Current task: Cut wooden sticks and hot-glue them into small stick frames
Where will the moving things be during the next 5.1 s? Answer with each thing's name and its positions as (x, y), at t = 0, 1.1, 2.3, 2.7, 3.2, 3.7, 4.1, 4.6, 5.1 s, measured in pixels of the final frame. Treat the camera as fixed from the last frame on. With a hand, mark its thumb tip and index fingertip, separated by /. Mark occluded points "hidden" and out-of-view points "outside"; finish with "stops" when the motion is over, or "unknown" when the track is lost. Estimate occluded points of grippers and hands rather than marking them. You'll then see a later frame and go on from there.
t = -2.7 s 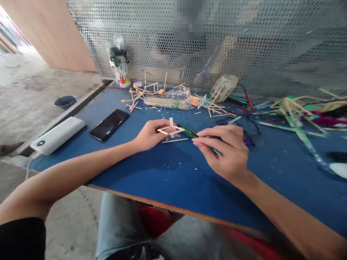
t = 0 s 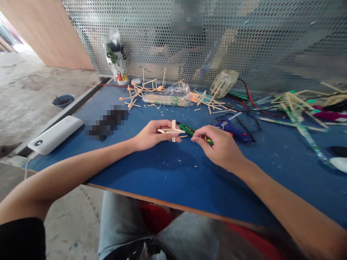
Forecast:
small glued stick frame: (172, 131) (170, 129) (171, 129) (171, 133) (175, 142) (169, 137) (164, 115) (160, 111) (162, 112)
thin wooden stick: hidden hidden hidden hidden (167, 129) (167, 129) (167, 129) (167, 129) (187, 108)
left hand: (180, 134)/(179, 134) (178, 131)/(177, 129) (178, 131)/(178, 129) (177, 137)/(181, 141) (182, 149)/(185, 152) (178, 141)/(179, 142) (170, 113)/(172, 118) (161, 106)/(164, 109) (166, 113)/(165, 113)
right hand: (193, 137)/(194, 140) (193, 138)/(199, 109) (192, 157)/(187, 121) (178, 157)/(192, 116) (205, 151)/(198, 114) (213, 126)/(206, 129) (182, 134)/(181, 131) (172, 128)/(176, 132) (187, 118)/(189, 115)

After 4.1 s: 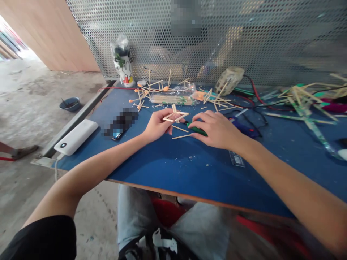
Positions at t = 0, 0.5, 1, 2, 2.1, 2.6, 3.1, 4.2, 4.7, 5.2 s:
small glued stick frame: (176, 116) (169, 111) (172, 112) (178, 117) (178, 117) (174, 112) (174, 112) (160, 105) (169, 116) (169, 118)
thin wooden stick: (181, 129) (181, 129) (198, 108) (181, 128) (182, 128) (177, 129) (183, 128) (179, 147) stops
left hand: (182, 114)/(182, 118) (172, 107)/(173, 109) (176, 113)/(175, 113) (180, 118)/(179, 117) (180, 119)/(179, 117) (179, 114)/(177, 116) (179, 114)/(175, 116) (165, 111)/(157, 103) (168, 123)/(162, 115) (167, 123)/(162, 118)
right hand: (191, 132)/(190, 129) (182, 127)/(185, 130) (196, 118)/(198, 115) (180, 135)/(183, 136) (180, 135)/(183, 135) (180, 141)/(182, 141) (193, 131)/(194, 135) (227, 108)/(226, 108) (237, 106)/(235, 106) unknown

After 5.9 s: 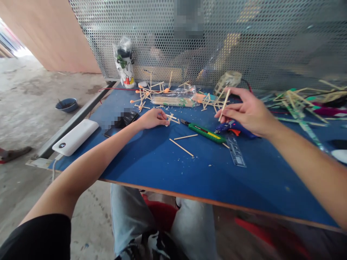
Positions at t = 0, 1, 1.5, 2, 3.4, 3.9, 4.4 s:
green utility knife: (204, 132) (204, 132) (204, 132) (207, 131) (202, 154) (189, 155) (183, 146)
thin wooden stick: (181, 147) (181, 147) (181, 147) (192, 152) (176, 162) (175, 160) (175, 159)
thin wooden stick: (224, 105) (199, 147) (187, 135) (188, 143) stops
left hand: (170, 124)/(165, 121) (187, 142)/(182, 144) (180, 134)/(179, 135) (186, 149)/(188, 150) (173, 159)/(175, 161) stops
right hand: (219, 113)/(220, 93) (194, 148)/(191, 143) (196, 147)/(201, 149) (204, 134)/(209, 133) (198, 169)/(202, 160) (195, 174)/(189, 160) (195, 163)/(186, 154)

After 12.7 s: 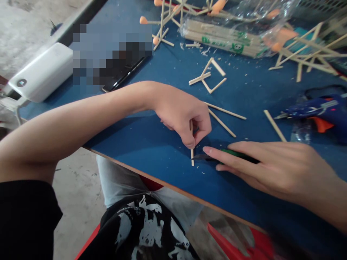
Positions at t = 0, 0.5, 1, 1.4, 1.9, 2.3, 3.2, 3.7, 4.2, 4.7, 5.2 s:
green utility knife: (225, 154) (224, 157) (225, 160) (226, 163) (228, 154) (223, 156) (222, 160) (225, 159) (222, 160) (221, 160) (222, 164)
right hand: (225, 164)/(203, 151) (223, 164)/(201, 153) (226, 172)/(203, 155) (230, 182)/(201, 163) (223, 156)/(207, 145) (218, 161)/(201, 152) (221, 172)/(202, 154) (224, 172)/(204, 154) (226, 179)/(202, 155) (229, 172)/(203, 155) (220, 174)/(200, 157)

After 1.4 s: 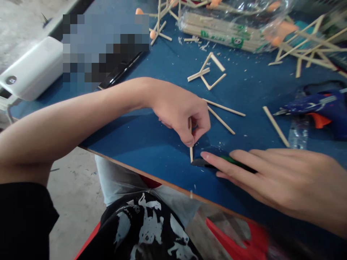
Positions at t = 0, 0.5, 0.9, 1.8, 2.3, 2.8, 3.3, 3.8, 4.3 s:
green utility knife: (225, 161) (228, 151) (222, 154) (222, 158) (224, 156) (221, 158) (220, 158) (222, 162) (220, 157)
right hand: (230, 179)/(200, 160) (222, 154)/(207, 142) (217, 158)/(200, 150) (220, 169)/(201, 152) (223, 169)/(204, 152) (225, 176)/(201, 152) (228, 169)/(202, 153) (219, 172)/(199, 154) (218, 166)/(199, 151)

